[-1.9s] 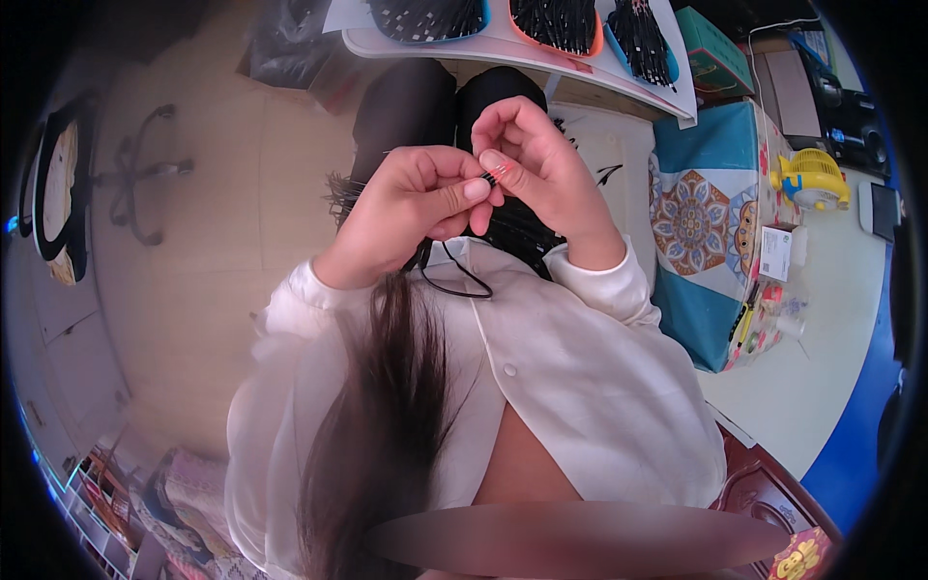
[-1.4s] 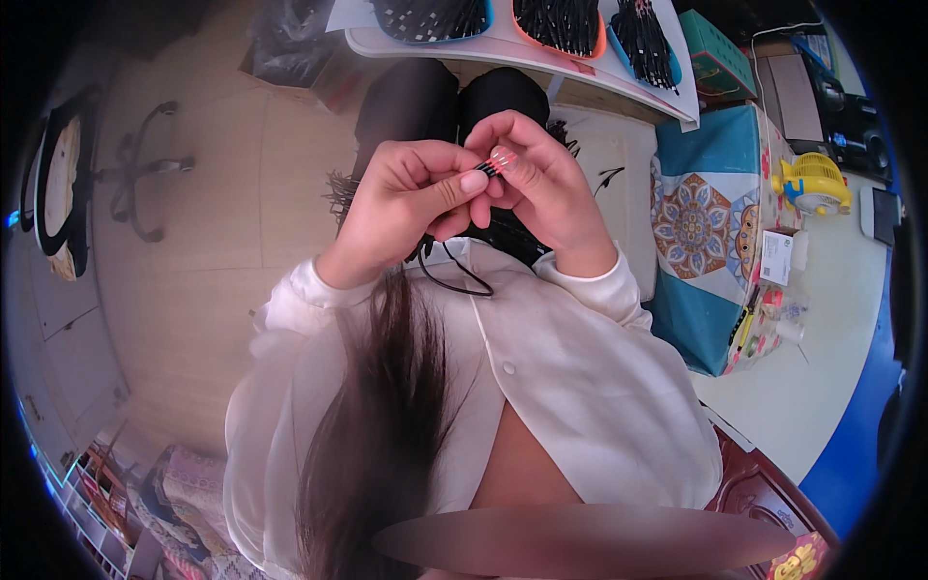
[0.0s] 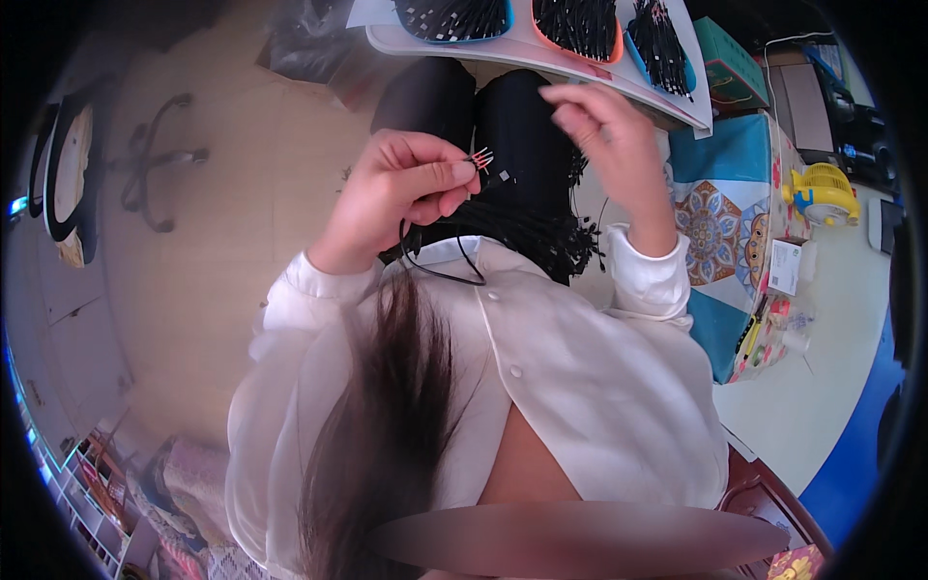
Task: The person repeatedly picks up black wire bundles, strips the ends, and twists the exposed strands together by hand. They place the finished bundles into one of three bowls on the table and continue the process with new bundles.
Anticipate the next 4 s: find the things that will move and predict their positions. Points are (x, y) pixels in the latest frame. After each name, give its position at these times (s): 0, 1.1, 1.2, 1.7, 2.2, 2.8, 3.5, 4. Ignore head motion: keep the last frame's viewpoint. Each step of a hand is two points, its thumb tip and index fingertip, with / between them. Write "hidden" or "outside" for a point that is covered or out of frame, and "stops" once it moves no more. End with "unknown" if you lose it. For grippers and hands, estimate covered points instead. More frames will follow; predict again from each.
black cable bundle with stripped ends: (418, 229) (431, 229) (428, 232) (439, 240) (435, 237) (445, 249) (433, 238) (438, 247)
left hand: (466, 164)/(473, 182) (463, 176)/(467, 165) (464, 180)/(468, 175) (475, 194)/(483, 180) (475, 182)/(485, 187) (453, 169)/(468, 178) (477, 195)/(489, 190) (485, 210)/(496, 203)
right hand: (558, 114)/(559, 95) (508, 179)/(506, 152) (514, 176)/(517, 144) (510, 175)/(497, 193) (505, 190)/(511, 176) (515, 192)/(518, 155) (517, 223)/(511, 200) (518, 208)/(505, 210)

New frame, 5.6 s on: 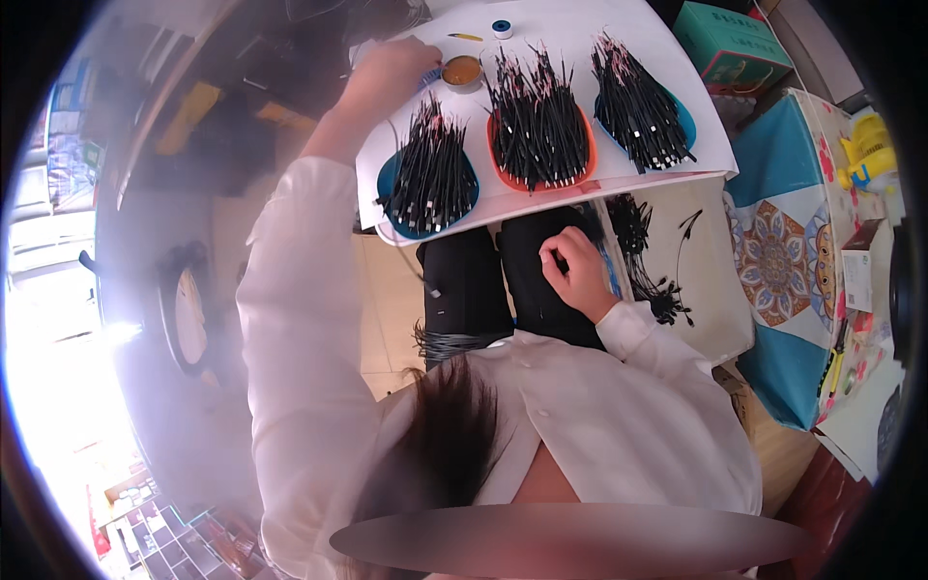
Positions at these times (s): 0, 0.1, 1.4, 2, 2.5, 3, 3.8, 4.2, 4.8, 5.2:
black cable bundle with stripped ends: (393, 145) (394, 141) (393, 137) (357, 153) (358, 153) (352, 146) (617, 402) (765, 369) (631, 246) hidden
left hand: (428, 63)/(435, 58) (429, 66)/(438, 61) (430, 69)/(439, 66) (374, 65)/(375, 58) (377, 67)/(378, 62) (360, 58)/(360, 52) (693, 406)/(706, 373) (586, 293)/(605, 259) (427, 252)/(427, 241) (439, 140)/(426, 141)
right hand: (546, 255)/(551, 254) (548, 254)/(552, 253) (555, 255)/(560, 254) (552, 254)/(556, 254) (553, 253)/(557, 253) (555, 251)/(558, 252) (584, 379)/(611, 316) (798, 333)/(784, 322) (613, 220)/(617, 228) (563, 162)/(572, 163)

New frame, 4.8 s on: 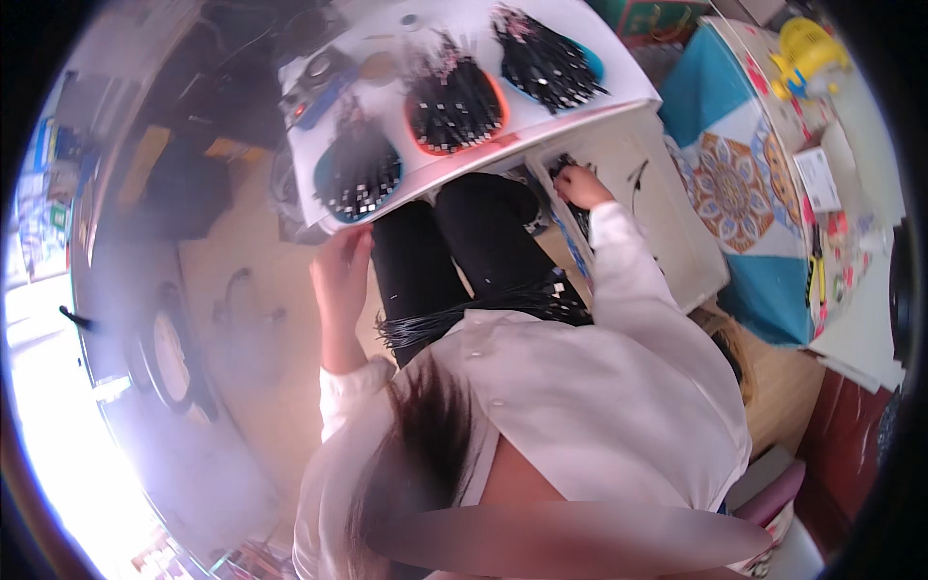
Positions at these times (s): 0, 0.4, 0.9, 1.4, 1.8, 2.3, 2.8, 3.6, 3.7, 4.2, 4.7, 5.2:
black cable bundle with stripped ends: hidden hidden hidden (353, 142) (445, 170) (427, 179) (398, 206) (421, 258) (425, 260) (429, 269) (424, 278) (419, 278)
left hand: (365, 234)/(365, 225) (364, 133)/(354, 136) (368, 147)/(361, 152) (338, 121)/(343, 113) (436, 151)/(453, 148) (424, 168)/(441, 174) (397, 196)/(415, 196) (422, 253)/(433, 252) (427, 256)/(437, 256) (429, 267)/(439, 270) (419, 275)/(433, 281) (416, 276)/(429, 273)
right hand: (554, 182)/(560, 189) (477, 124)/(488, 124) (456, 105)/(474, 104) (438, 107)/(447, 104) (451, 177)/(458, 176) (502, 50)/(520, 48) (517, 37)/(522, 46) (445, 243)/(447, 232) (446, 244)/(447, 233) (445, 257)/(443, 249) stops

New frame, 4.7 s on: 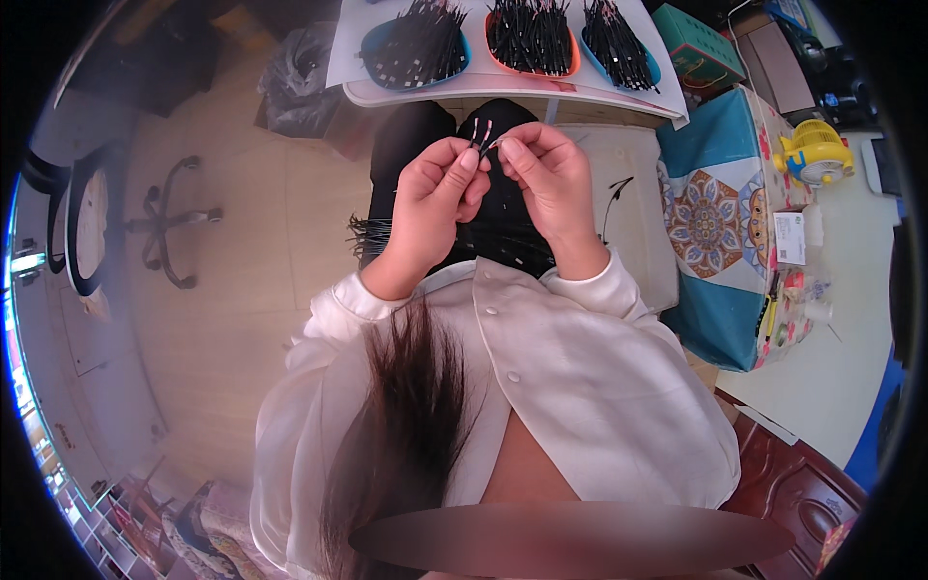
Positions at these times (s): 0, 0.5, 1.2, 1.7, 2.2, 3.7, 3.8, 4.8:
black cable bundle with stripped ends: (473, 159) (468, 157) (485, 175) (480, 169) (478, 167) (481, 168) (481, 168) (488, 180)
left hand: (470, 153)/(481, 166) (468, 152)/(479, 157) (479, 171)/(493, 173) (471, 163)/(487, 159) (480, 166)/(491, 158) (480, 165)/(497, 175) (480, 165)/(497, 175) (479, 173)/(497, 185)
right hand: (507, 145)/(504, 141) (520, 138)/(503, 140) (497, 155)/(491, 146) (513, 145)/(504, 133) (496, 156)/(496, 147) (512, 161)/(512, 139) stops

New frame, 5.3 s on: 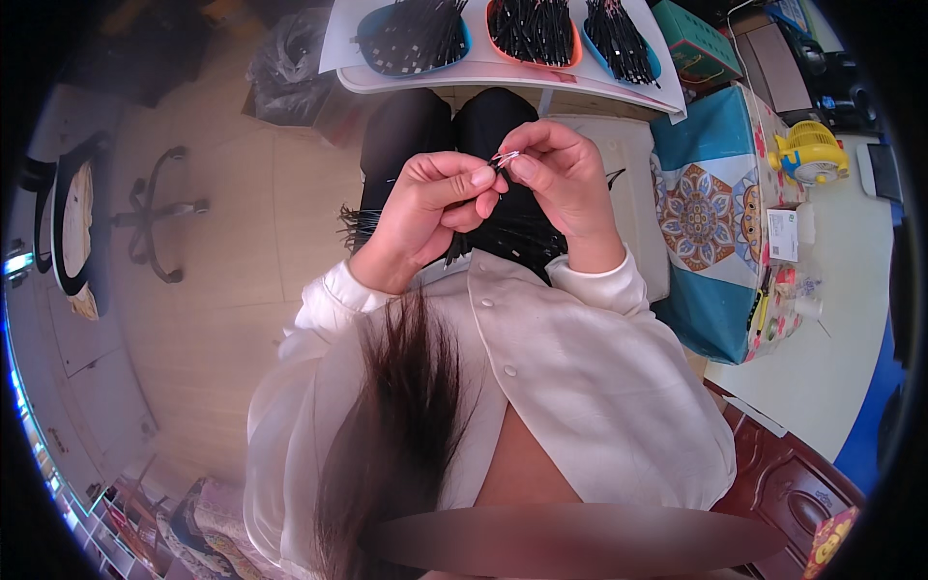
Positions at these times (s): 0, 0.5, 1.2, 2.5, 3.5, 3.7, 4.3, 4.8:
black cable bundle with stripped ends: (489, 174) (492, 188) (302, 258) (413, 163) (422, 166) (419, 166) (421, 165) (440, 187)
left hand: (482, 165)/(498, 185) (492, 193)/(506, 194) (267, 211)/(282, 202) (406, 157)/(425, 154) (416, 163)/(438, 159) (411, 158)/(437, 160) (415, 160)/(433, 151) (434, 177)/(457, 189)
right hand: (515, 161)/(510, 145) (506, 164)/(499, 168) (424, 217)/(431, 213) (435, 144)/(433, 142) (458, 139)/(451, 133) (452, 137)/(446, 131) (450, 145)/(443, 144) (461, 155)/(448, 159)

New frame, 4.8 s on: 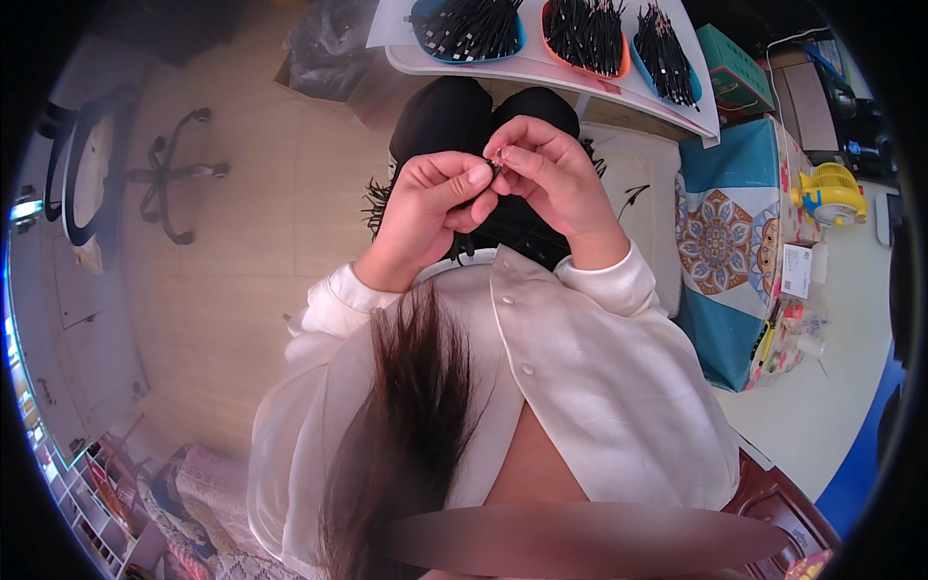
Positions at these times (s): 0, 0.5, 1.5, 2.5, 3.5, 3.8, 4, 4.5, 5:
black cable bundle with stripped ends: (486, 177) (490, 180) (491, 188) (489, 188) (475, 207) (464, 209) (470, 209) (471, 213) (482, 223)
left hand: (481, 166)/(502, 182) (485, 182)/(506, 183) (494, 186)/(511, 194) (491, 183)/(504, 201) (490, 187)/(497, 205) (472, 195)/(476, 213) (480, 196)/(483, 215) (479, 202)/(484, 221) (490, 221)/(491, 232)
right hand: (510, 148)/(497, 150) (509, 153)/(496, 161) (506, 162)/(493, 161) (499, 166)/(490, 164) (493, 174)/(510, 188) (547, 145)/(543, 141) (525, 197)/(524, 179) (520, 204)/(518, 175) (518, 214)/(520, 201)

